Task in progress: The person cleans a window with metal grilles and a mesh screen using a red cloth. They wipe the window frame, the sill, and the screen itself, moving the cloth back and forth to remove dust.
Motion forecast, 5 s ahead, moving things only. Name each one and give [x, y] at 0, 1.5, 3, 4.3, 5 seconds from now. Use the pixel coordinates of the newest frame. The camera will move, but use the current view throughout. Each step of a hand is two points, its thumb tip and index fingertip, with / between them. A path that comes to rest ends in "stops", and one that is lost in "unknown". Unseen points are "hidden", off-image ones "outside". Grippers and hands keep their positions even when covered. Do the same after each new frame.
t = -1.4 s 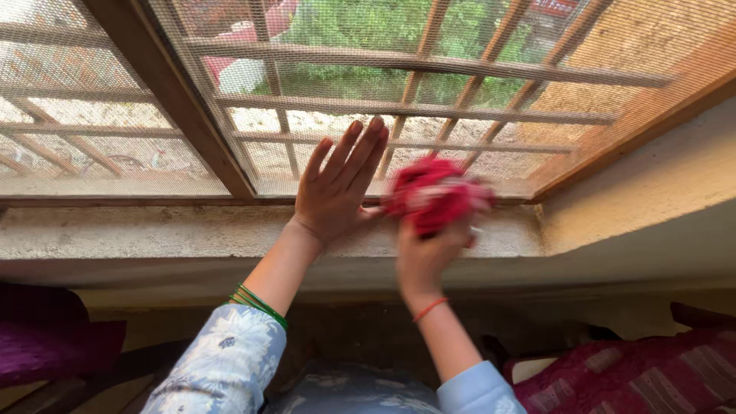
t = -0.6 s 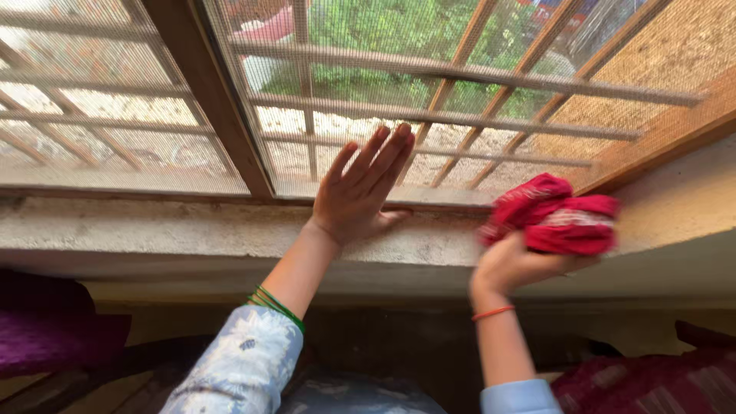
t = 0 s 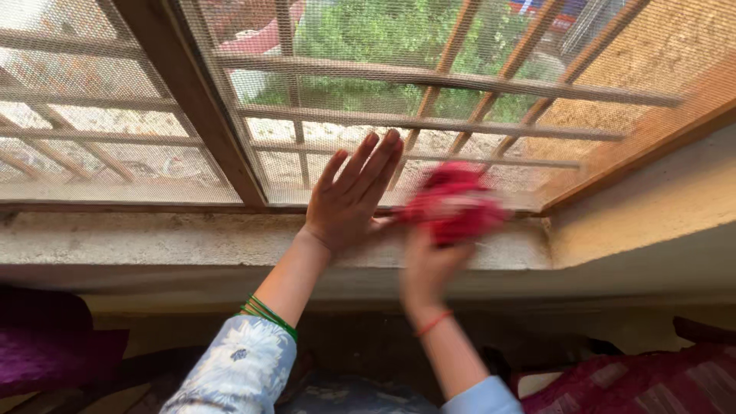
red cloth: [453, 204] [306, 221] [205, 206] [66, 190] outside
left hand: [393, 199]/[398, 144] [277, 224]/[264, 217] [257, 212]/[182, 197] [126, 198]/[14, 201] outside
right hand: [425, 218]/[469, 202] [403, 257]/[461, 197] [296, 212]/[286, 171] [225, 246]/[176, 214] [148, 215]/[93, 172]

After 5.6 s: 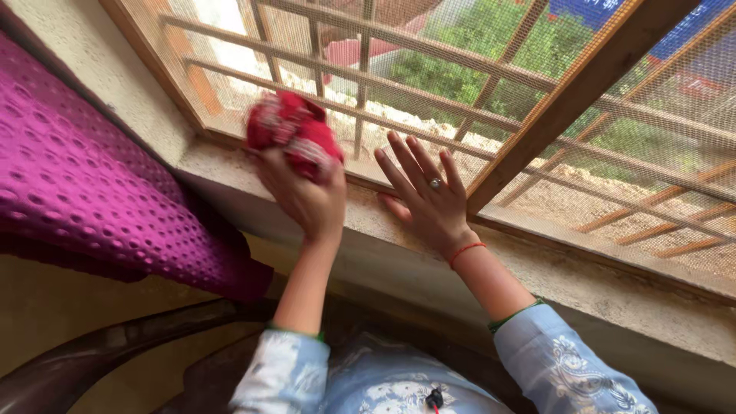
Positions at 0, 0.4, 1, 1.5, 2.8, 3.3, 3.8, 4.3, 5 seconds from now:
red cloth: [292, 135] [274, 101] outside hidden hidden hidden hidden hidden hidden
left hand: [328, 151]/[275, 134] [306, 88]/[238, 87] outside unknown
right hand: [379, 191]/[376, 149] [392, 175]/[391, 123] unknown

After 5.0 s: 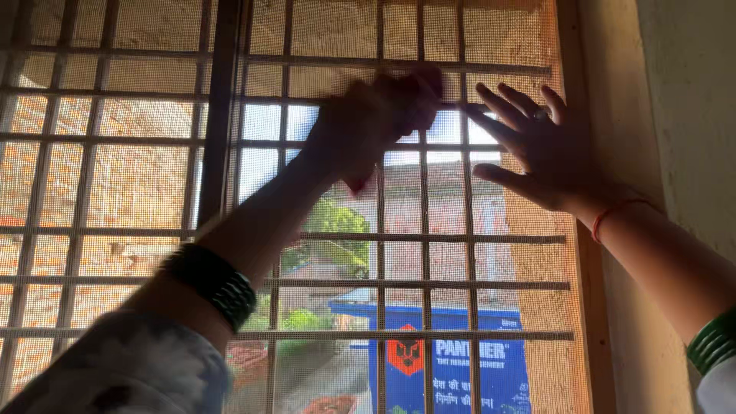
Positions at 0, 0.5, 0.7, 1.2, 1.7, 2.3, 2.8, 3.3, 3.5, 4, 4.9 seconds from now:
red cloth: [397, 103] [481, 138] [332, 27] [370, 59] [390, 89] [373, 70] [345, 59] [317, 77] [371, 110] [332, 90] [396, 154]
left hand: [400, 129]/[395, 108] [490, 148]/[498, 123] [360, 49]/[318, 22] [400, 129]/[400, 81] [408, 104]/[404, 99] [420, 99]/[391, 100] [389, 108]/[375, 81] [395, 124]/[362, 87] [400, 135]/[366, 96] [365, 97]/[368, 83] [454, 203]/[438, 118]
right hand: [470, 179]/[465, 104] [500, 139]/[507, 70] [496, 135]/[500, 69] [507, 141]/[506, 90] [532, 136]/[513, 95] [518, 153]/[514, 99] [521, 152]/[522, 97] [517, 157]/[520, 103] [513, 155]/[518, 100] [513, 158]/[517, 111] [518, 162]/[525, 111]

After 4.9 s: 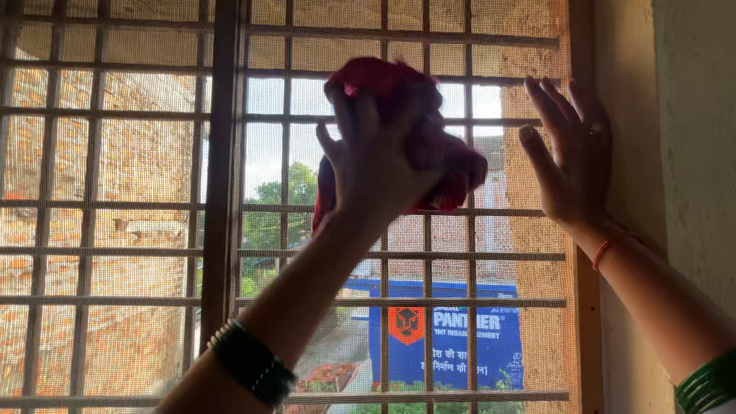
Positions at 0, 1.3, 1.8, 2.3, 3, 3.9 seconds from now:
red cloth: [403, 127] [478, 153] [510, 170] [518, 146] [415, 99] [506, 118]
left hand: [459, 175]/[445, 89] [473, 158]/[503, 133] [520, 200]/[561, 155] [533, 160]/[539, 143] [431, 126]/[438, 92] [525, 149]/[538, 94]
right hand: [524, 133]/[533, 81] [535, 136]/[540, 85] [565, 131]/[554, 88] [557, 136]/[553, 93] [542, 154]/[536, 109] [556, 155]/[576, 89]

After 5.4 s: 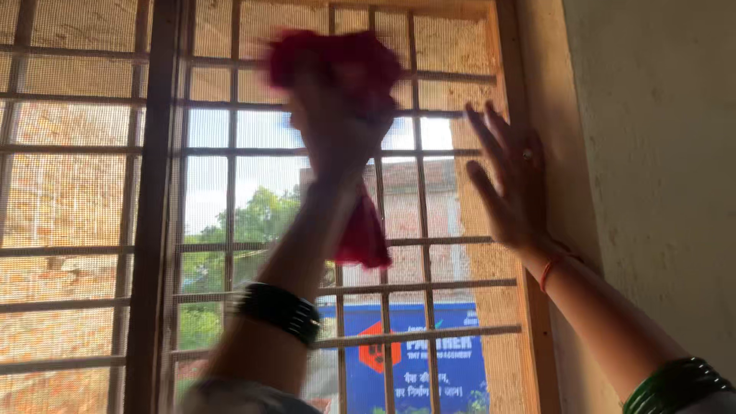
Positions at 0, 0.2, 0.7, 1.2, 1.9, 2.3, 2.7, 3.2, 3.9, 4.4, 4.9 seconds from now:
red cloth: [339, 86] [442, 132] [446, 130] [400, 116] [406, 150] [414, 132] [294, 86] [296, 75] [398, 164] [320, 164] [283, 144]
left hand: [399, 96]/[370, 57] [479, 160]/[462, 112] [440, 152]/[443, 106] [423, 126]/[403, 112] [414, 134]/[412, 111] [426, 149]/[433, 115] [349, 69]/[341, 44] [343, 54]/[331, 41] [415, 140]/[396, 118] [361, 155]/[346, 144] [341, 136]/[309, 107]
right hand: [467, 167]/[472, 113] [469, 164]/[481, 112] [473, 163]/[490, 101] [480, 163]/[495, 102] [474, 168]/[479, 115] [480, 164]/[487, 109] [473, 172]/[482, 115] [464, 175]/[476, 118] [456, 187]/[468, 130] [410, 205]/[413, 151] [392, 205]/[400, 151]

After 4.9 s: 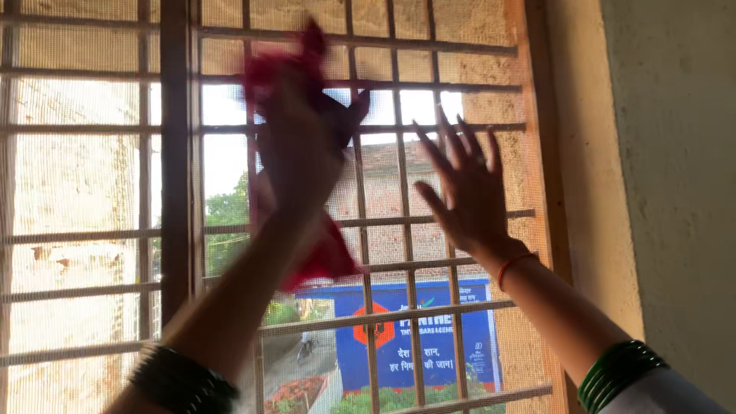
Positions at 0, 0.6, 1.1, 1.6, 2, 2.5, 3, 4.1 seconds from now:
red cloth: [299, 121] [371, 152] [362, 114] [343, 96] [305, 110] [301, 103] [361, 136] [418, 146]
left hand: [358, 112]/[326, 81] [409, 149]/[396, 136] [402, 123]/[379, 101] [442, 115]/[401, 114] [392, 116]/[388, 94] [341, 119]/[351, 81] [436, 156]/[416, 109] [438, 153]/[455, 126]
right hand: [409, 182]/[415, 127] [429, 169]/[431, 118] [448, 188]/[468, 127] [467, 192]/[489, 122] [461, 194]/[481, 129] [462, 200]/[482, 134] [476, 197]/[497, 130] [500, 199]/[510, 134]

